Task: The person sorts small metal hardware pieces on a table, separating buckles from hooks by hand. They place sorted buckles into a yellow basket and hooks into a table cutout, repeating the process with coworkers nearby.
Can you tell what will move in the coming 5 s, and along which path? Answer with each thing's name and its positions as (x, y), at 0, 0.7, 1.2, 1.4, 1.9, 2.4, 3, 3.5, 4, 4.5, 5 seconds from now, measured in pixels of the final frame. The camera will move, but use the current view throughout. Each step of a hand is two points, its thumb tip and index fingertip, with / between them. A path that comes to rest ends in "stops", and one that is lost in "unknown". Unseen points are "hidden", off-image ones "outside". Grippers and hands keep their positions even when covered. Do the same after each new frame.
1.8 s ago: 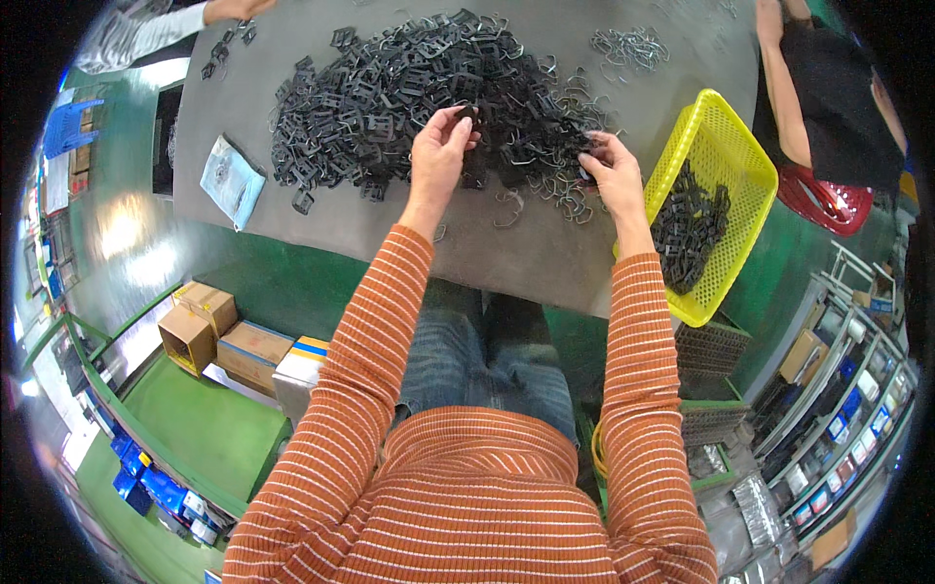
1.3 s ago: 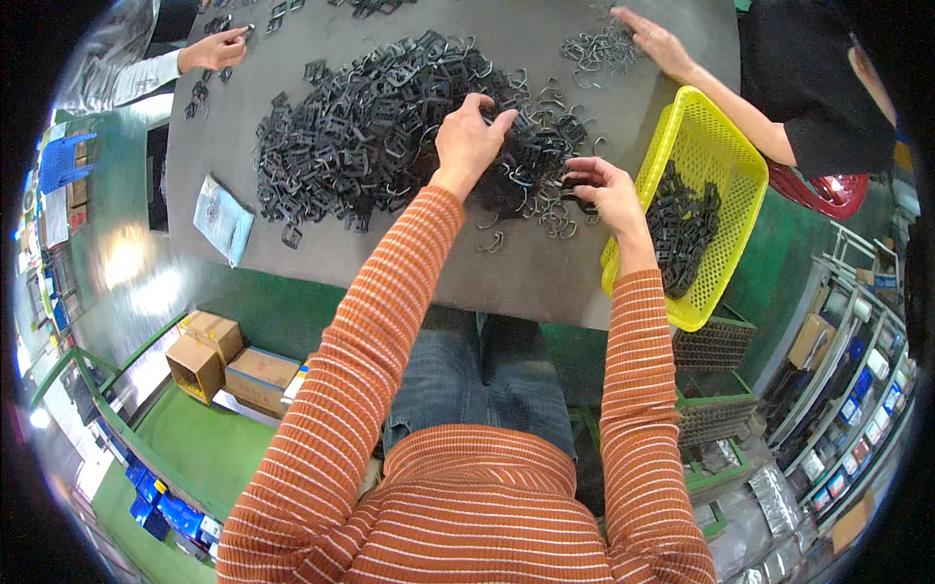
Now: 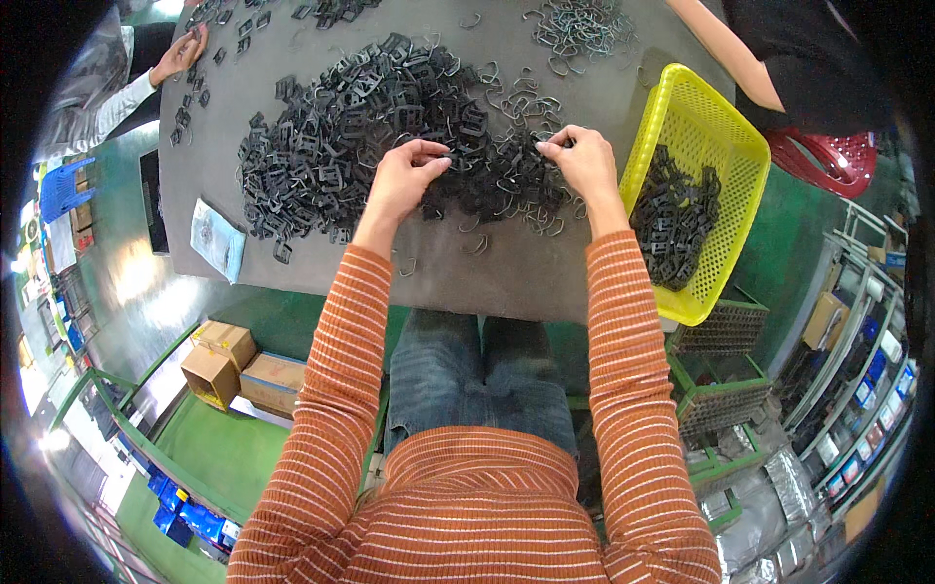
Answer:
left hand: (444, 162)/(443, 152) (457, 106)/(457, 86) (418, 137)/(423, 130) (394, 116)/(407, 113) (433, 144)/(410, 115) (397, 153)/(380, 140) (400, 163)/(387, 143) (481, 162)/(468, 152) (439, 120)/(454, 134) (531, 153)/(511, 136) (477, 123)/(473, 131)
right hand: (543, 145)/(550, 140) (527, 121)/(532, 105) (543, 107)/(539, 103) (493, 108)/(502, 93) (497, 125)/(520, 114) (520, 140)/(526, 132) (556, 153)/(567, 139) (578, 179)/(586, 167) (597, 203)/(611, 182) (553, 186)/(567, 174) (548, 171)/(562, 174)

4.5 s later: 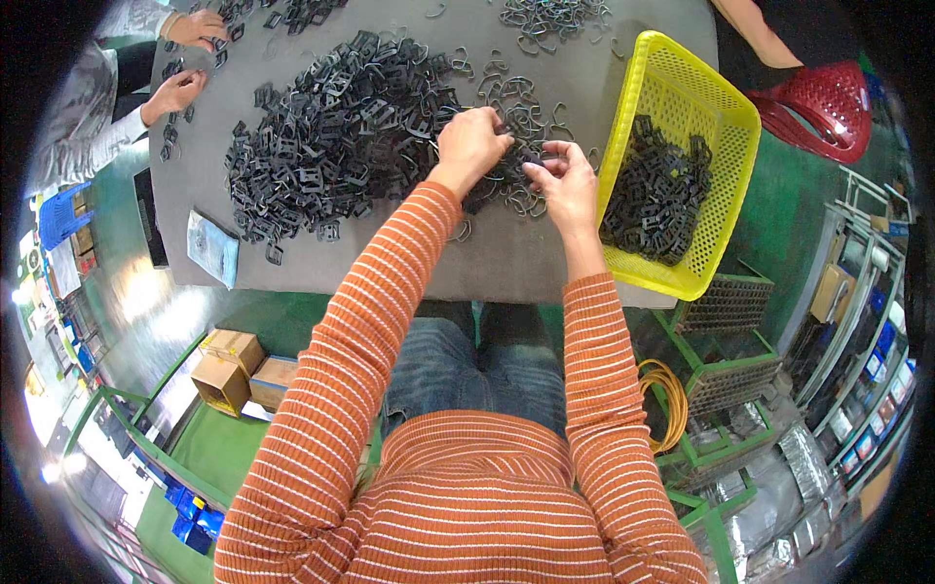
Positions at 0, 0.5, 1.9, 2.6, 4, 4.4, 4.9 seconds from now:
left hand: (508, 138)/(487, 123) (447, 112)/(445, 121) (399, 103)/(396, 99) (435, 109)/(438, 105) (656, 104)/(636, 81) (441, 185)/(445, 164) (453, 126)/(451, 115)
right hand: (532, 168)/(546, 155) (526, 154)/(541, 156) (484, 151)/(503, 143) (646, 188)/(645, 192) (515, 198)/(509, 182) (458, 181)/(466, 151) (537, 133)/(541, 125)

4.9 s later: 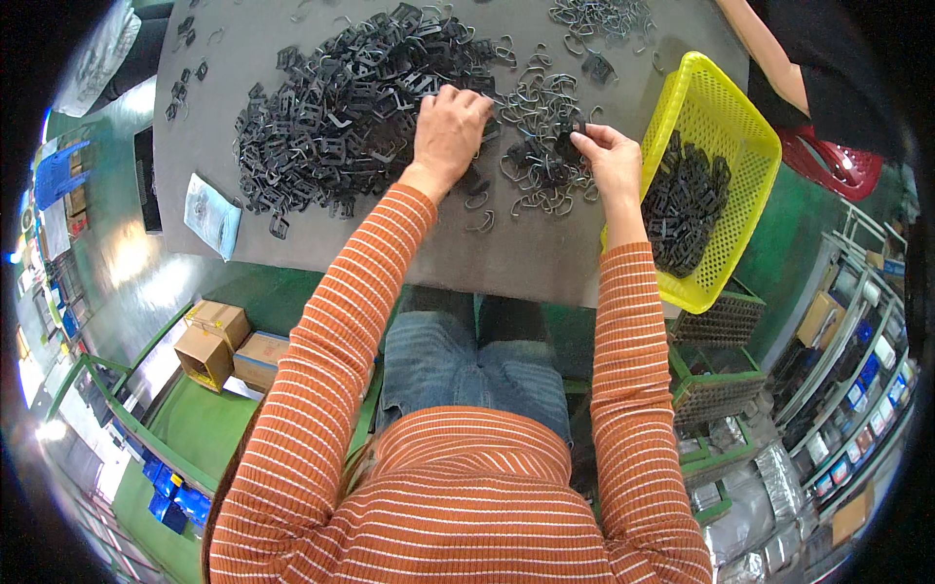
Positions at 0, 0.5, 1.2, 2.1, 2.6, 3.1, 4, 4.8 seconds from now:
left hand: (488, 116)/(486, 104) (527, 141)/(503, 133) (494, 148)/(511, 137) (480, 194)/(459, 172) (584, 178)/(569, 174) (511, 174)/(506, 155) (457, 136)/(462, 120) (459, 64)/(462, 32)
right hand: (571, 134)/(574, 127) (597, 67)/(615, 83) (558, 153)/(581, 141) (532, 132)/(540, 129) (657, 174)/(658, 173) (567, 148)/(565, 132) (624, 1)/outside (501, 135)/(494, 117)

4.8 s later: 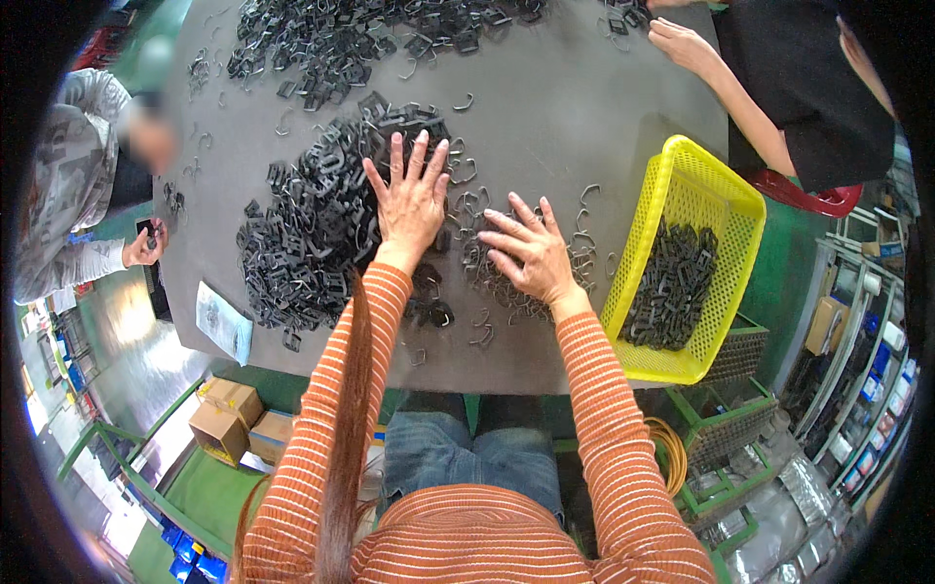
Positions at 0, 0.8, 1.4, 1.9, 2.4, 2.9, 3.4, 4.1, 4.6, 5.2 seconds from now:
bunch of metal hooks: (526, 255) (525, 282) (526, 273) (526, 272) (526, 272) (528, 267) (513, 280) (514, 306) (293, 315) (146, 291)
left hand: (447, 177)/(446, 142) (481, 273)/(486, 245) (481, 293)/(474, 275) (462, 312)/(452, 285) (515, 327)/(489, 296) (516, 272)/(488, 234) (537, 338)/(493, 290) (511, 326)/(507, 274) (280, 348)/(243, 300) (141, 292)/(133, 283)
right hand: (493, 250)/(486, 231) (534, 300)/(568, 272) (490, 322)/(525, 277) (520, 289)/(527, 283) (668, 325)/(686, 316) (549, 249)/(568, 219) (520, 238)/(509, 217) (535, 289)/(517, 270) (298, 294)/(284, 267) (130, 279)/(132, 275)

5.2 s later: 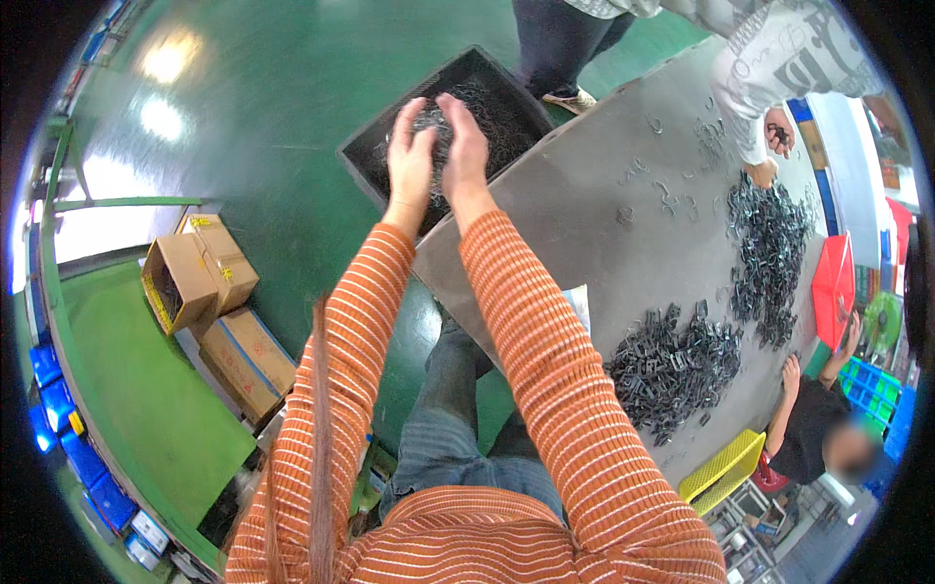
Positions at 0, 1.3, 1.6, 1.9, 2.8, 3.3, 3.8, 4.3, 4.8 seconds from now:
large pile of black buckles: (675, 368) (692, 372) (703, 385) stops
handful of black buckles: hidden hidden hidden hidden hidden hidden hidden (675, 348) (654, 346)
left hand: (430, 134)/(423, 103) (672, 355)/(686, 336) (690, 373)/(703, 355) (701, 372)/(714, 358) (599, 406)/(619, 384) (628, 341)/(641, 333) (633, 330)/(628, 327) (635, 317)/(630, 316) (639, 333)/(628, 320)
right hand: (455, 106)/(440, 98) (610, 396)/(618, 388) (632, 406)/(641, 400) (643, 413)/(656, 401) (638, 406)/(660, 391) (657, 369)/(661, 359) (685, 361)/(683, 352) (681, 350)/(680, 346) (649, 349)/(657, 347)

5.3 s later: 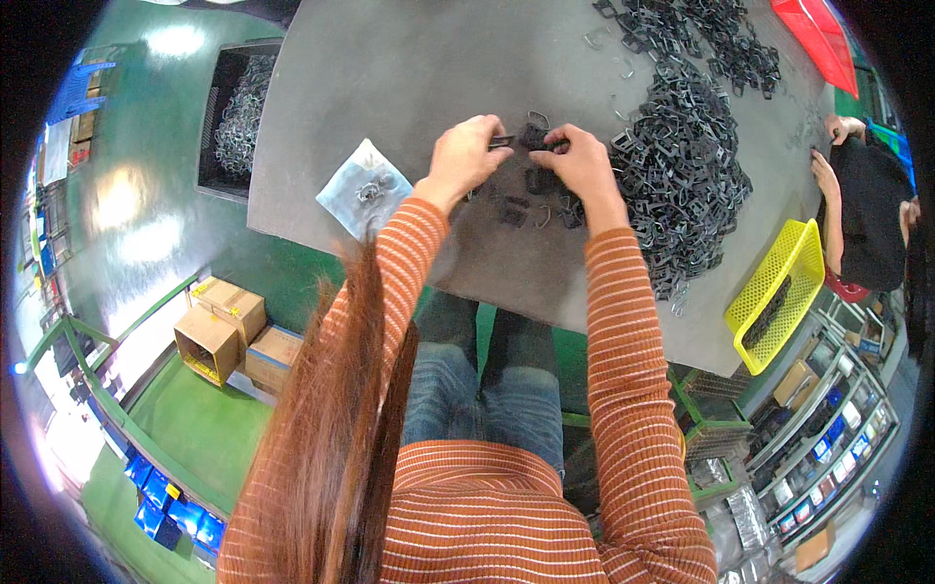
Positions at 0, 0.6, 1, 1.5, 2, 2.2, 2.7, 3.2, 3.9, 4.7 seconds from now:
handful of black buckles: (552, 145) (554, 125) (537, 141) (525, 145) (693, 255) (751, 320) hidden hidden hidden hidden
left hand: (505, 148)/(495, 130) (515, 215)/(504, 201) (523, 221)/(512, 195) (504, 181)/(492, 159) (632, 192)/(623, 187) (753, 294)/(747, 284) (698, 240)/(701, 229) (489, 198)/(488, 165) (453, 162)/(442, 123) (445, 150)/(446, 141)
right hand: (537, 152)/(550, 141) (534, 136)/(552, 119) (528, 145)/(543, 132) (511, 161)/(537, 142) (712, 230)/(700, 224) (769, 308)/(762, 303) (719, 309)/(731, 303) (591, 262)/(611, 223) (560, 112)/(569, 106) (612, 138)/(613, 141)

